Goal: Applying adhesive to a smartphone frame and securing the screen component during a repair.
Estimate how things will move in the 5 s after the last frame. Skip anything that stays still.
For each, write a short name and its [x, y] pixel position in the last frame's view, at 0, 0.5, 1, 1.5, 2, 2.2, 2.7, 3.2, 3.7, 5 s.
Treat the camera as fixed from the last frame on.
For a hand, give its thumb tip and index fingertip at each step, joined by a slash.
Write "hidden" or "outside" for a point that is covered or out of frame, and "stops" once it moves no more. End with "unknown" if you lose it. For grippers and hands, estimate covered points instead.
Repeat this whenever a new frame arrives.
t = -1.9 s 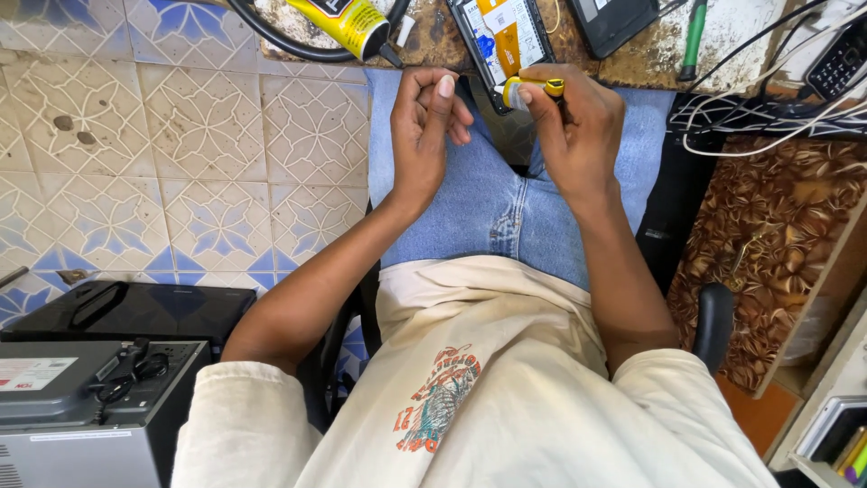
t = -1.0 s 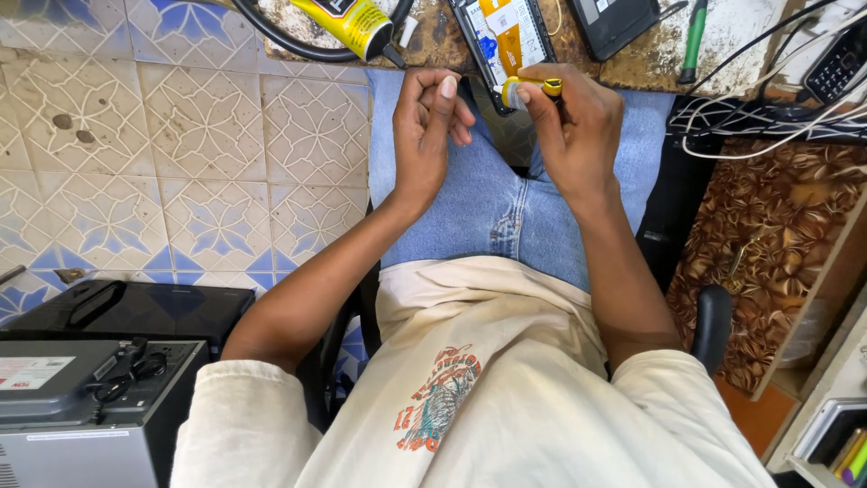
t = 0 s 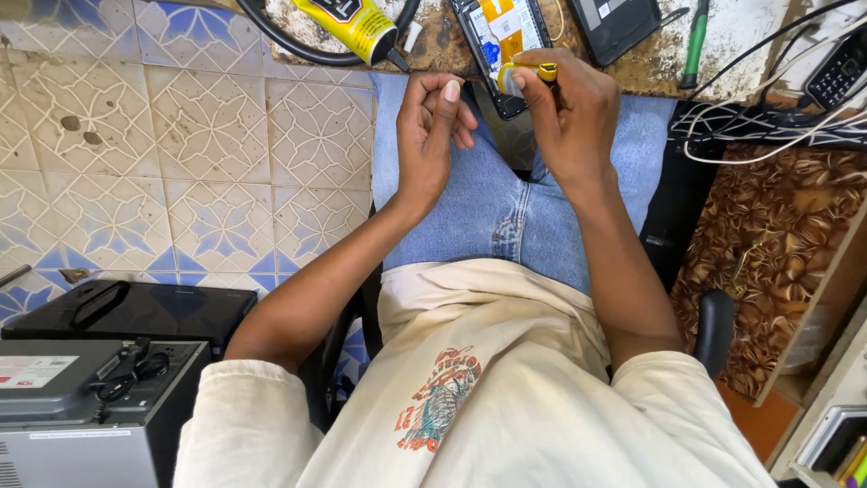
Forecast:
small yellow adhesive tube: [526, 76] [523, 69] [522, 64] [518, 58] [516, 54] [516, 52] [514, 46] [512, 41] [510, 32] [503, 17]
right hand: [519, 70]/[516, 60] [517, 62]/[515, 51] [516, 56]/[513, 47] [512, 53]/[511, 41] [509, 48]/[508, 40] [508, 44]/[505, 39] [506, 38]/[504, 33] [504, 32]/[502, 29] [500, 25]/[499, 20] [492, 10]/[493, 8]

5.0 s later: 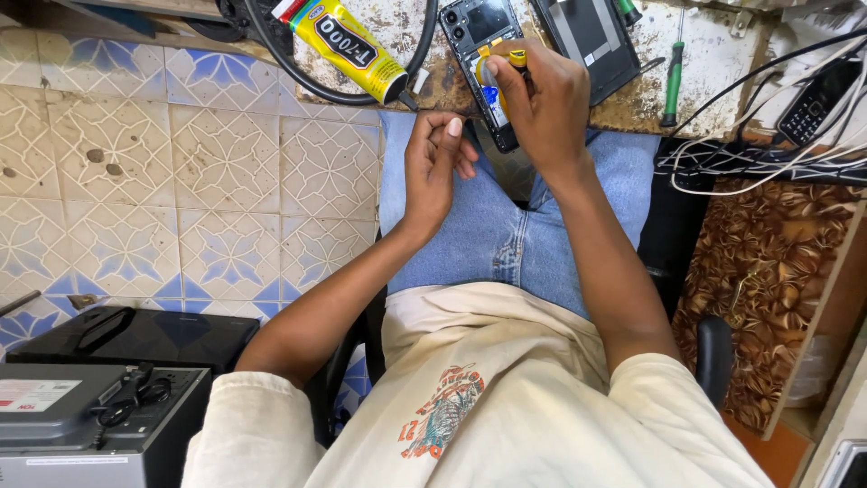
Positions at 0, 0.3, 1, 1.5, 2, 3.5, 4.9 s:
small yellow adhesive tube: [501, 65] [500, 64] [498, 60] [499, 59] [503, 69] [655, 79] outside
right hand: [491, 59]/[493, 57] [491, 60]/[491, 57] [488, 52]/[487, 54] [489, 54]/[488, 54] [493, 64]/[493, 61] [707, 78]/[656, 65] outside

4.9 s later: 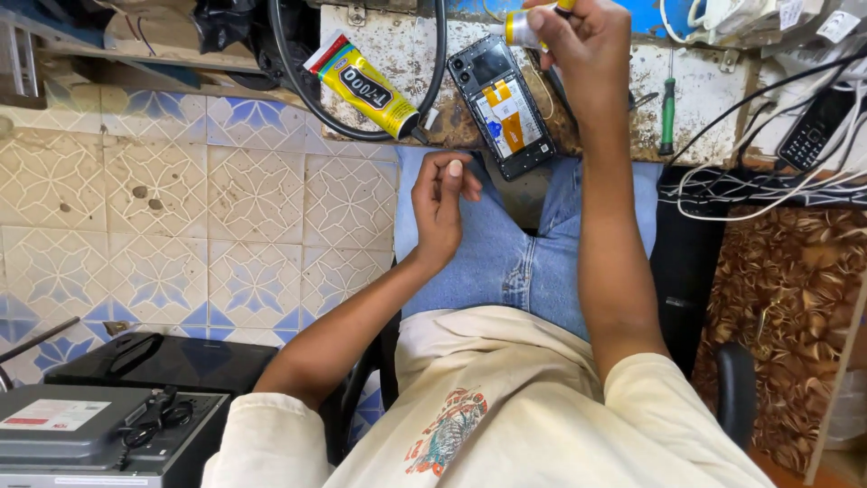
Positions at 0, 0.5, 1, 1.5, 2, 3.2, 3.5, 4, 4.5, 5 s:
small yellow adhesive tube: [535, 23] [501, 35] [500, 36] [506, 32] [513, 29] [526, 27] [523, 28] [531, 25] [522, 29] [517, 33]
right hand: [529, 11]/[526, 11] [487, 26]/[493, 31] [486, 30]/[493, 31] [493, 26]/[501, 31] [504, 19]/[512, 29] [521, 14]/[540, 46] [517, 15]/[532, 42] [525, 9]/[543, 44] [515, 15]/[527, 39] [512, 21]/[511, 28]

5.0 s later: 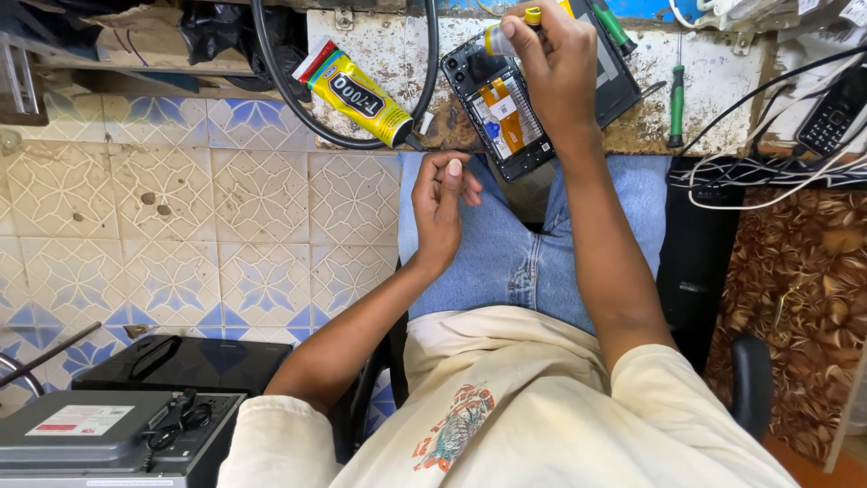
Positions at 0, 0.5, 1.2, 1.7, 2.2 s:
small yellow adhesive tube: [512, 33] [561, 114] [555, 45] [541, 28] [540, 27]
left hand: [456, 165]/[469, 161] [459, 192]/[463, 159] [474, 207]/[473, 162] [471, 192]/[471, 155] [472, 190]/[474, 155]
right hand: [505, 21]/[506, 26] [578, 107]/[547, 108] [558, 33]/[564, 33] [542, 6]/[547, 13] [538, 5]/[543, 15]

